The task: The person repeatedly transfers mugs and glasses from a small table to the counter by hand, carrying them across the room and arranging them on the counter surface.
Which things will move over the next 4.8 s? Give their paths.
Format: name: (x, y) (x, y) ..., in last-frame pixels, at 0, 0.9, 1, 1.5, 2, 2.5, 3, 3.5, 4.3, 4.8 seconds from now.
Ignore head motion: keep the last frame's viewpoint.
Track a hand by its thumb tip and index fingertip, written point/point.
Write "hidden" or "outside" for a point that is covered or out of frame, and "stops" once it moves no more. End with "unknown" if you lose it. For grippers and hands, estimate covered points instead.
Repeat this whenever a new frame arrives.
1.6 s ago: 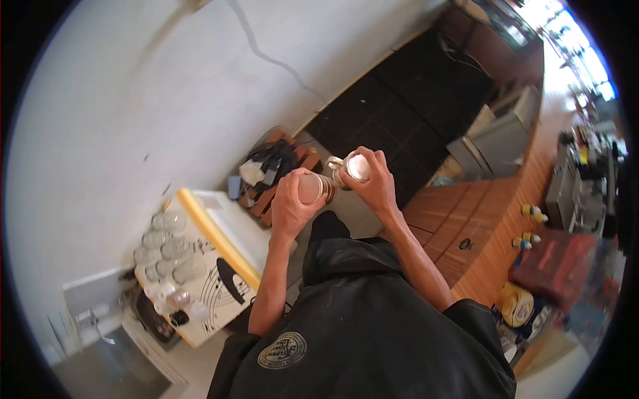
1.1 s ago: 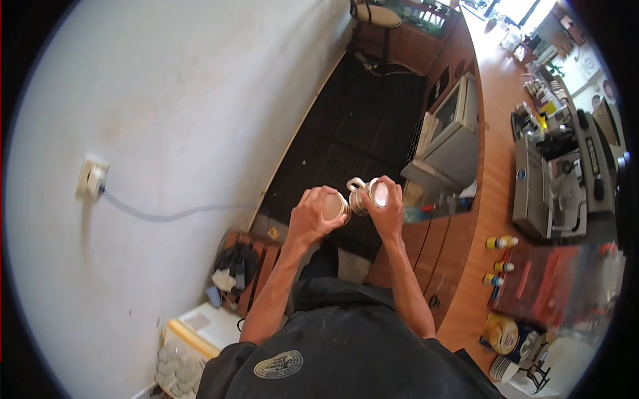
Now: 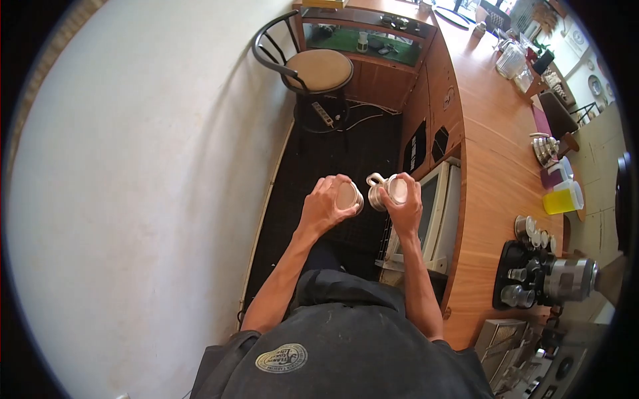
beige striped mug: (348, 198) (395, 53) (401, 45) (419, 17) (428, 11) stops
beige striped mug: (389, 192) (422, 60) (426, 52) (437, 32) (435, 20) (433, 16) stops
left hand: (355, 207)/(347, 181) (399, 57)/(397, 44) (404, 49)/(402, 38) (420, 19)/(421, 11) (424, 13)/(433, 10) (426, 14)/(436, 13) (426, 12)/(435, 8) (423, 11)/(428, 6) (423, 16)/(424, 9) (411, 18)/(411, 17)
right hand: (382, 189)/(399, 176) (418, 55)/(429, 51) (422, 48)/(433, 45) (433, 28)/(442, 28) (432, 16)/(441, 16) (430, 13)/(438, 13) (428, 11)/(435, 10) (426, 13)/(433, 11) (425, 15)/(436, 10) (435, 29)/(440, 24)

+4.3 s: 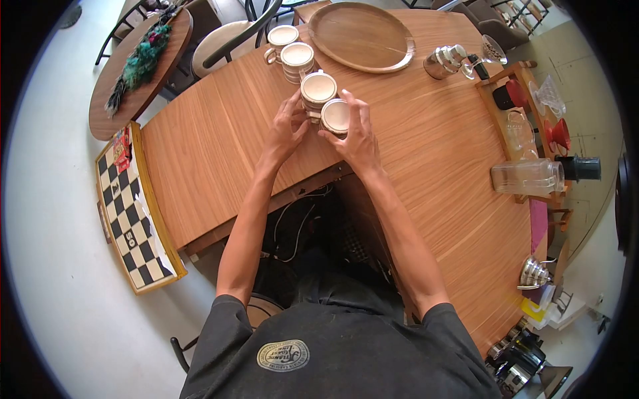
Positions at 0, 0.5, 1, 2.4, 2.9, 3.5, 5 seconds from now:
left hand: (310, 121)/(300, 88) (314, 227)/(306, 210) (319, 360)/(314, 352) outside outside outside outside
right hand: (321, 132)/(343, 94) (379, 219)/(389, 197) (351, 315)/(342, 310) outside outside outside outside

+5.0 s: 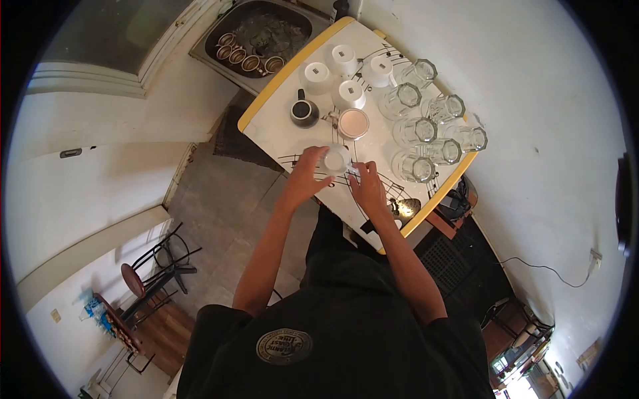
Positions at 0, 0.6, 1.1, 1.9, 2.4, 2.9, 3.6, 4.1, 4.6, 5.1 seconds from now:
beige striped mug: (351, 124) (351, 124) (351, 124) (352, 124) (348, 122) (350, 122) (398, 207) (419, 223) (430, 222) (433, 221)
white cup: (336, 161) (323, 161) (324, 157) (313, 145) (326, 145) (329, 141) stops
clear faceted glass: (413, 168) (413, 168) (413, 168) (413, 168) (413, 168) (413, 168) (413, 168) (413, 170) (406, 173) (410, 180)
left hand: (332, 179)/(328, 147) (332, 177)/(320, 139) (340, 176)/(323, 139) (326, 160)/(306, 129) (331, 161)/(320, 127) (328, 158)/(329, 128) (389, 183)/(391, 147) (420, 186)/(414, 156) (420, 186)/(404, 159) (426, 193)/(406, 165)
right hand: (351, 175)/(354, 165) (342, 173)/(347, 173) (338, 172)/(344, 173) (352, 143)/(361, 131) (342, 137)/(354, 106) (344, 136)/(359, 106) (393, 218)/(425, 199) (425, 232)/(447, 221) (445, 234)/(457, 218) (449, 234)/(459, 216)

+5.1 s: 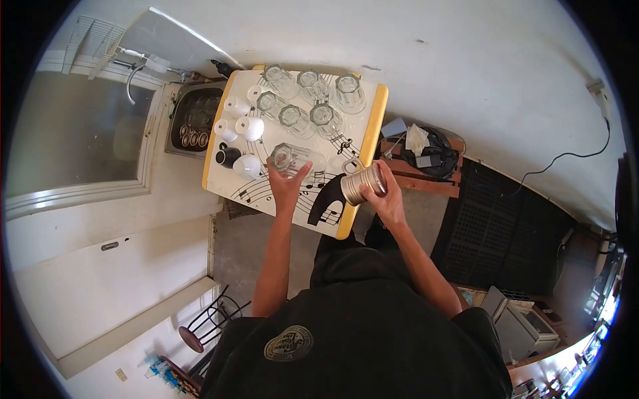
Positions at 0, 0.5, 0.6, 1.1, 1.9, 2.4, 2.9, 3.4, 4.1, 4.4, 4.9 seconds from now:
beige striped mug: (363, 184) (344, 190) (346, 195) (331, 204) (506, 246) (544, 297) (567, 302) (576, 309) (588, 319) (593, 315) hidden
clear faceted glass: (293, 161) (292, 166) (293, 166) (296, 164) (482, 209) (552, 261) (583, 270) (592, 285) (599, 300) (604, 298) hidden
left hand: (310, 162)/(284, 151) (309, 174)/(289, 158) (310, 177)/(291, 158) (309, 178)/(290, 156) (491, 220)/(483, 191) (550, 273)/(557, 253) (579, 281)/(586, 266) (589, 293)/(595, 282) (597, 307)/(602, 298) unknown
right hand: (361, 186)/(375, 162) (340, 195)/(361, 155) (342, 200)/(368, 161) (328, 208)/(353, 172) (507, 248)/(519, 234) (546, 298)/(551, 295) (569, 302)/(570, 304) (578, 310)/(578, 313) (589, 318)/(589, 322) (594, 315)/(593, 319) unknown

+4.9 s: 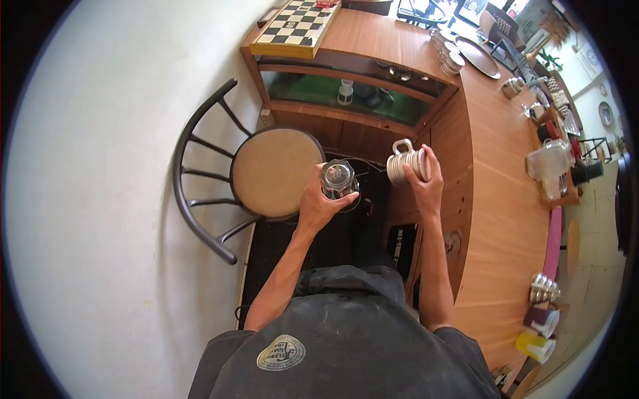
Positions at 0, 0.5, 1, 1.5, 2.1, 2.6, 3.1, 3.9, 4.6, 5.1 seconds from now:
beige striped mug: (408, 166) (429, 35) (421, 22) (421, 26) (422, 27) (428, 21) stops
clear faceted glass: (339, 182) (398, 65) (398, 44) (403, 39) (420, 33) (427, 32) stops
left hand: (356, 194)/(334, 168) (413, 73)/(392, 57) (412, 51)/(393, 39) (415, 46)/(399, 34) (430, 41)/(417, 28) (436, 40)/(424, 28) (438, 39)/(428, 27) (427, 45)/(417, 33) (457, 63)/(457, 60) (483, 116)/(486, 114)
right hand: (406, 165)/(424, 145) (424, 35)/(433, 25) (414, 20)/(421, 13) (415, 22)/(422, 18) (417, 27)/(423, 19) (466, 44)/(467, 40) (495, 98)/(497, 94) (486, 102)/(489, 97) (482, 103)/(486, 98) (483, 113)/(486, 108)

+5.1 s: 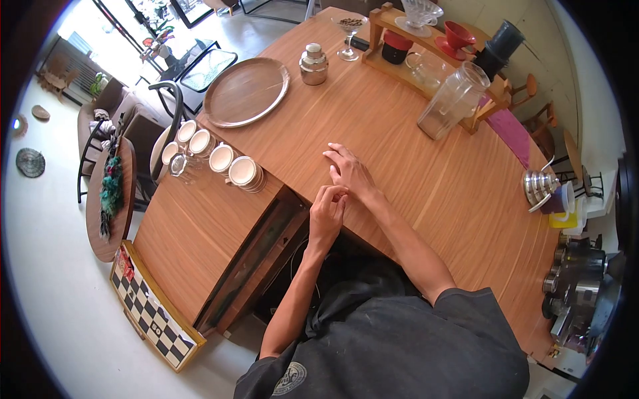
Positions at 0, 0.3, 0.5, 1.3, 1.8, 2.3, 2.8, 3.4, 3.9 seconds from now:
left hand: (345, 197)/(344, 189) (363, 205)/(360, 190) (364, 207)/(365, 194) (362, 208)/(364, 200) (362, 209)/(364, 202) (365, 224)/(365, 211) (417, 280)/(418, 268) (447, 308)/(454, 293) (447, 309)/(455, 294)
right hand: (333, 166)/(328, 152) (355, 160)/(351, 146) (367, 149)/(366, 136) (396, 82)/(409, 58) (439, 177)/(450, 158) (424, 225)/(427, 210) (521, 278)/(529, 269) (533, 294)/(546, 286) (535, 289)/(544, 282)

